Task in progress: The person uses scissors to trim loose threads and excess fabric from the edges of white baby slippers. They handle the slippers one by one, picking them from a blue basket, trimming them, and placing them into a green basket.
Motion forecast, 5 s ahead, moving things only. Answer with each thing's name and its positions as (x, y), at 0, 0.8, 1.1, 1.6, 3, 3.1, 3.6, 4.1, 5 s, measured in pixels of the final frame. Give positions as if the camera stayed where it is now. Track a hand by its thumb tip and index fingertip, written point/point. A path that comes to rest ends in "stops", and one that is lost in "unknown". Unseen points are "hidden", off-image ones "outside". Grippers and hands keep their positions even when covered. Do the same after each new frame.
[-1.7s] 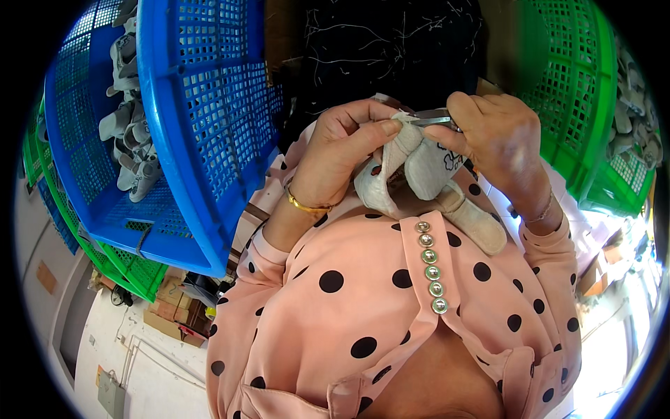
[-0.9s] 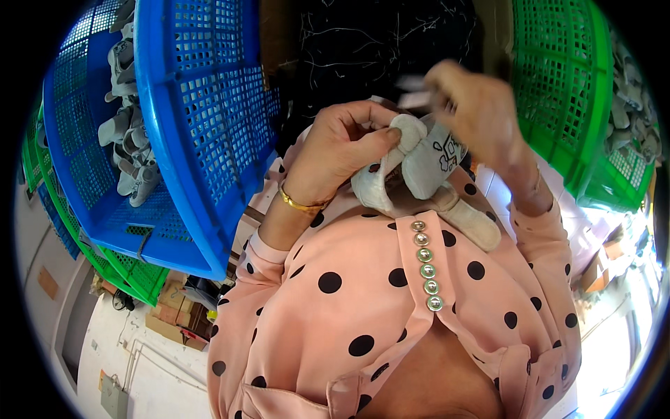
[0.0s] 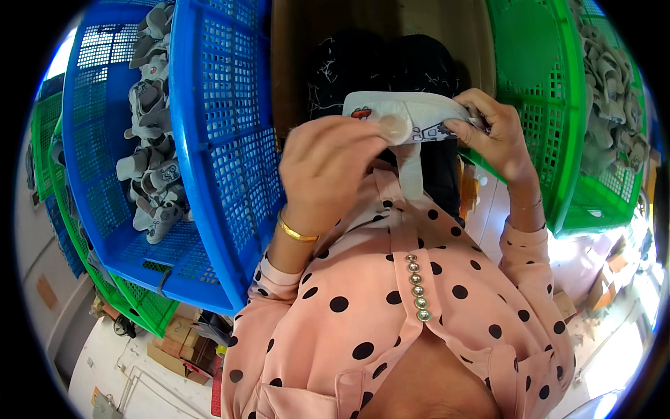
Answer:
metal thread snips: (476, 115) (456, 181) (484, 132) (443, 154) (444, 156) (444, 153) (441, 151) (445, 152) (441, 163)
white baby slipper: (406, 118) (394, 119) (404, 161) (407, 189) (409, 189) (413, 188) (416, 191) (415, 192) (412, 198)
left hand: (355, 148)/(375, 135) (431, 170)/(412, 135) (419, 196)/(402, 184) (396, 168)/(408, 158) (411, 163)/(414, 156) (413, 161)/(415, 155) (416, 163)/(419, 157) (415, 165)/(420, 160) (411, 169)/(411, 164)
right hand: (447, 125)/(458, 115) (425, 166)/(430, 152) (459, 147)/(455, 131) (442, 163)/(452, 162) (456, 163)/(468, 161) (466, 156)/(469, 159) (471, 163)/(467, 163) (473, 169)/(468, 162) (452, 175)/(464, 170)

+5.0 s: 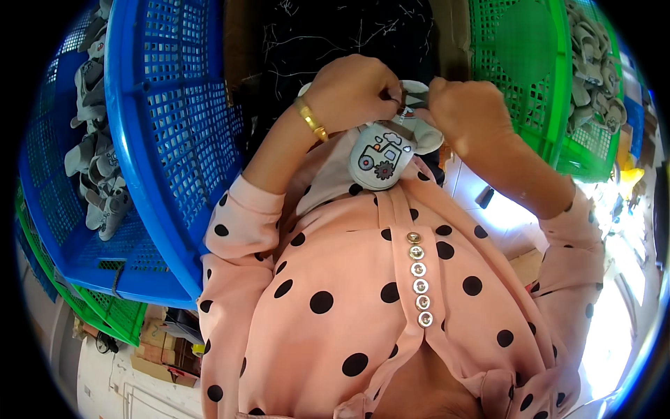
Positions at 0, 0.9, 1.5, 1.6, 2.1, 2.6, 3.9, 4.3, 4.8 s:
metal thread snips: (421, 101) (426, 100) (425, 99) (423, 96) (427, 100) (435, 107) hidden hidden hidden
white baby slipper: (393, 138) (394, 100) (392, 98) (392, 96) (396, 88) (393, 91) (545, 60) (586, 80) (590, 92)
left hand: (390, 104)/(388, 100) (380, 130)/(396, 105) (380, 127)/(389, 108) (381, 122)/(390, 103) (380, 117)/(388, 106) (385, 142)/(404, 124) (353, 37)/(384, 24) (323, 44)/(331, 19) (292, 16)/outside
right hand: (435, 114)/(448, 109) (421, 108)/(430, 106) (412, 102)/(411, 99) (411, 101)/(409, 97) (415, 103)/(414, 96) (413, 100)/(414, 101) (569, 101)/(565, 95) (598, 113)/(595, 115) (593, 122)/(591, 141)

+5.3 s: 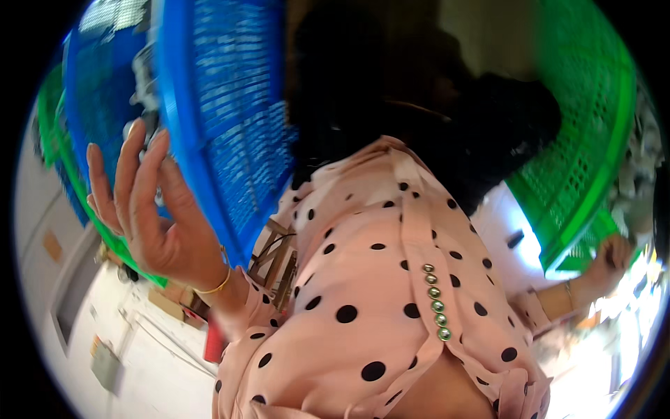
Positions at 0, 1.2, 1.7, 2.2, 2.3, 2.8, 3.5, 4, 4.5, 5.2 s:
metal thread snips: hidden (567, 137) (316, 250) (500, 171) (495, 180) (475, 200) (450, 178) (466, 181) (464, 180) (452, 167)
white baby slipper: hidden (184, 85) (270, 171) (432, 191) (434, 193) (428, 210) (431, 202) (430, 191) stops
left hand: (167, 148)/(170, 127) (180, 103)/(190, 100) (235, 206)/(225, 155) outside outside (431, 191)/(439, 175) (436, 166)/(435, 163) (412, 138)/(423, 125) (423, 179)/(435, 170) (430, 148)/(423, 145)
right hand: (633, 250)/(625, 265) (519, 107)/(494, 98) (322, 241)/(302, 236) (478, 179)/(475, 187) (476, 184)/(477, 201) (454, 202)/(445, 219) (443, 191)/(469, 193) (449, 186)/(440, 194) (441, 182)/(425, 180) (443, 184)/(471, 179)

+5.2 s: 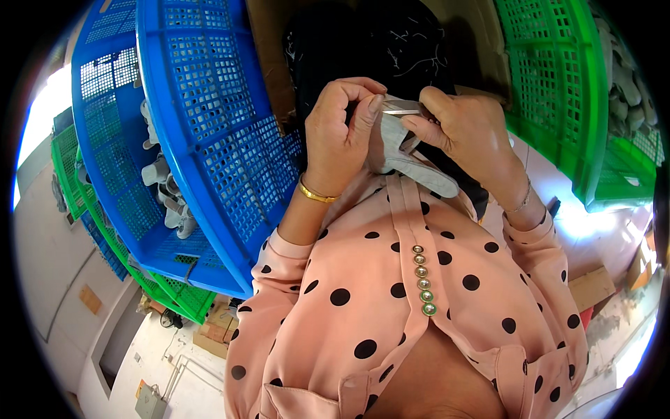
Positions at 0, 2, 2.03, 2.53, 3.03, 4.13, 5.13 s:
metal thread snips: (408, 109) (445, 105) (445, 105) (446, 105) (435, 110) (425, 119) (405, 113)
white baby slipper: (392, 142) (412, 145) (412, 145) (410, 144) (409, 145) (410, 147) (397, 153)
left hand: (375, 97)/(369, 98) (399, 135)/(393, 124) (398, 135)/(393, 125) (386, 126)/(380, 119) (377, 98)/(382, 113) (391, 125)/(388, 123) (371, 124)/(375, 123)
right hand: (402, 126)/(437, 117) (421, 123)/(435, 103) (421, 122)/(434, 102) (421, 122)/(436, 103) (415, 126)/(427, 103) (413, 130)/(422, 110) (396, 129)/(409, 109)

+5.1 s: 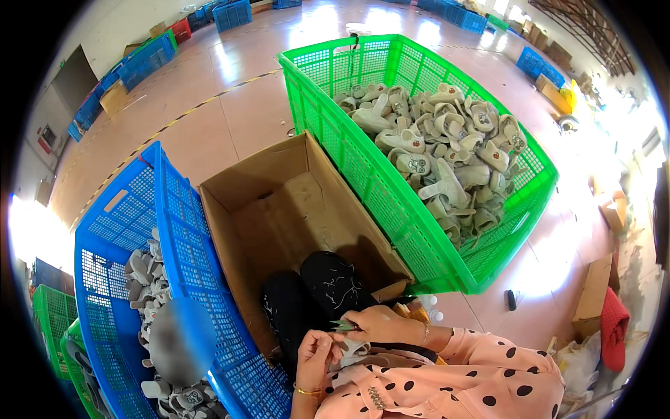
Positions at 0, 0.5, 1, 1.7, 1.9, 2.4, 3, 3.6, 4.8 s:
metal thread snips: (347, 326) (352, 329) (373, 325) (374, 315) (372, 321) (379, 325) (361, 328) (330, 304) (357, 309)
white baby slipper: (352, 349) (357, 351) (361, 344) (359, 342) (355, 339) (339, 341) (327, 335) (354, 347) (350, 344)
left hand: (330, 339)/(331, 338) (344, 334)/(338, 345) (349, 324)/(345, 341) (326, 338)/(322, 325) (345, 358)/(349, 342) (340, 352)/(337, 344) (344, 349)/(339, 346) (337, 346)/(333, 346) (324, 333)/(324, 334)
right hand: (345, 336)/(349, 322) (356, 337)/(356, 321) (372, 330)/(387, 320) (367, 327)/(372, 314) (364, 334)/(365, 311) (364, 339)/(370, 334) (350, 340)/(352, 344) (330, 319)/(336, 324) (354, 322)/(370, 314)

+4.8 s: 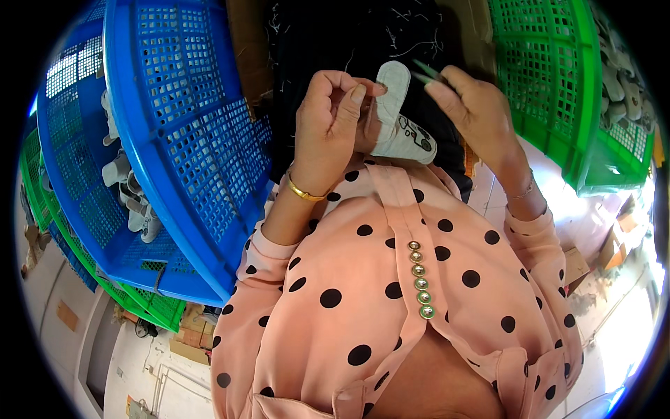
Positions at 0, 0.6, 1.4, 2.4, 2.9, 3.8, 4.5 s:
metal thread snips: (433, 78) (421, 86) (420, 109) (423, 106) (423, 101) (418, 81) (422, 103)
white baby slipper: (398, 128) (403, 133) (390, 133) (391, 138) (396, 132) (387, 126) (385, 132)
left hand: (361, 88)/(360, 89) (389, 110)/(390, 100) (380, 98)/(377, 104) (380, 104)/(375, 112) (383, 104)/(379, 111) (383, 89)/(377, 103) (373, 90)/(369, 108)
right hand: (421, 94)/(445, 97) (400, 96)/(399, 106) (411, 124)/(449, 114) (421, 118)/(454, 112) (420, 115)/(452, 110) (411, 90)/(430, 94) (416, 114)/(455, 109)

